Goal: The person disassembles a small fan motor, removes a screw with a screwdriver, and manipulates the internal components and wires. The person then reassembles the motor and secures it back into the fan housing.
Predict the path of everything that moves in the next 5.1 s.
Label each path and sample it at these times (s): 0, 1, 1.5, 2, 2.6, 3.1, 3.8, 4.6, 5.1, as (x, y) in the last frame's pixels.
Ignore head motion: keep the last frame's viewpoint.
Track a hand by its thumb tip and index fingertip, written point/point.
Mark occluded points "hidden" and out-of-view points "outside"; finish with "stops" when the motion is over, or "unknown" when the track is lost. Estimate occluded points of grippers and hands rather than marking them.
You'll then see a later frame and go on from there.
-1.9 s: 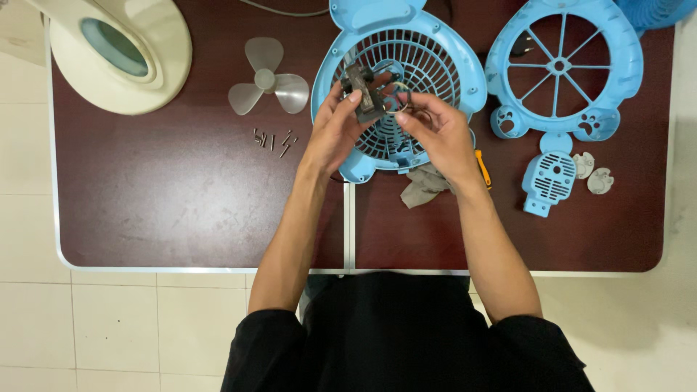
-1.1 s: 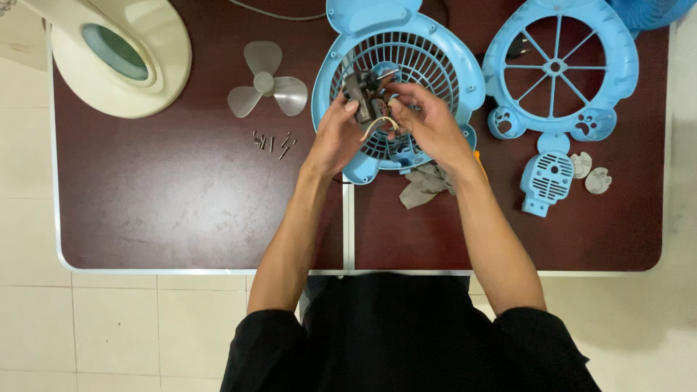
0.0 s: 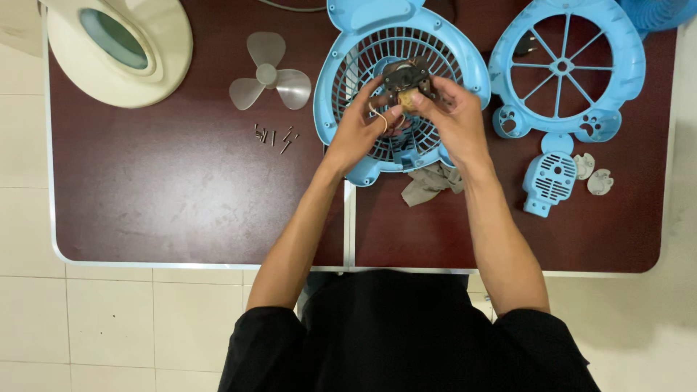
small dark metal fan motor with yellow coil and wires: (406, 84) (418, 73) (415, 77) (405, 85) (403, 87) (409, 80) (403, 82) (399, 84) (391, 109)
left hand: (397, 109)/(382, 75) (404, 123)/(406, 111) (400, 121)/(399, 109) (390, 107)/(384, 97) (384, 104)/(387, 88) (401, 112)/(385, 69) (401, 113)/(382, 65) (395, 98)/(379, 57) (386, 108)/(387, 85)
right hand: (414, 97)/(416, 78) (426, 86)/(427, 71) (424, 87)/(423, 72) (417, 93)/(413, 82) (413, 96)/(414, 79) (420, 91)/(418, 77) (417, 91)/(414, 75) (410, 102)/(421, 73) (468, 142)/(479, 125)

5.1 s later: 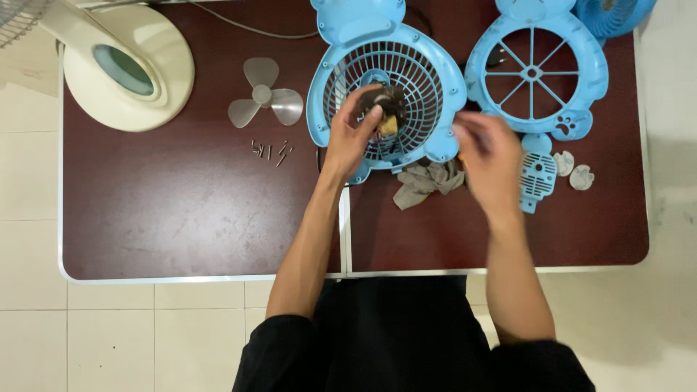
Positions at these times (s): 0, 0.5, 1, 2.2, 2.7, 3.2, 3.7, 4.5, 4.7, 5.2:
orange and black screwdriver: (471, 163) (471, 163) (512, 131) (437, 132) (427, 133) (427, 120) (415, 125) (417, 119) stops
right hand: (455, 134)/(464, 119) (465, 185)/(478, 168) (512, 160)/(514, 144) (430, 140)/(436, 125) (422, 138)/(423, 120) (428, 129)/(433, 117) (411, 135)/(422, 119) (415, 121)/(425, 100) (422, 115)/(429, 102) (417, 123)/(427, 111)

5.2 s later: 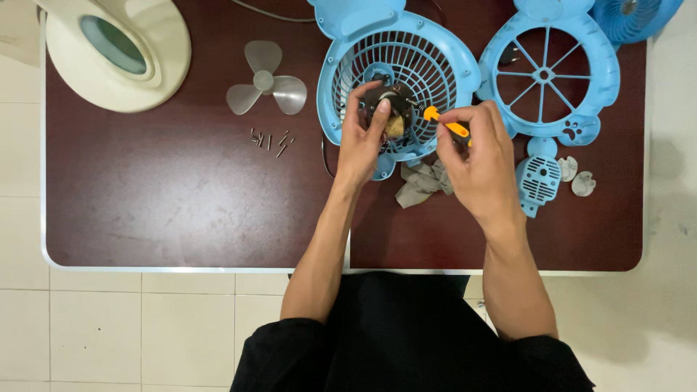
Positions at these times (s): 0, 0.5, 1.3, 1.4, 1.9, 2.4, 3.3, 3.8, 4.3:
right hand: (437, 129)/(449, 117) (431, 132)/(439, 109) (449, 126)/(462, 98) (439, 126)/(458, 97) (426, 133)/(437, 113) (445, 120)/(457, 99) (449, 119)/(471, 83) (448, 119)/(462, 93) (430, 132)/(441, 117)

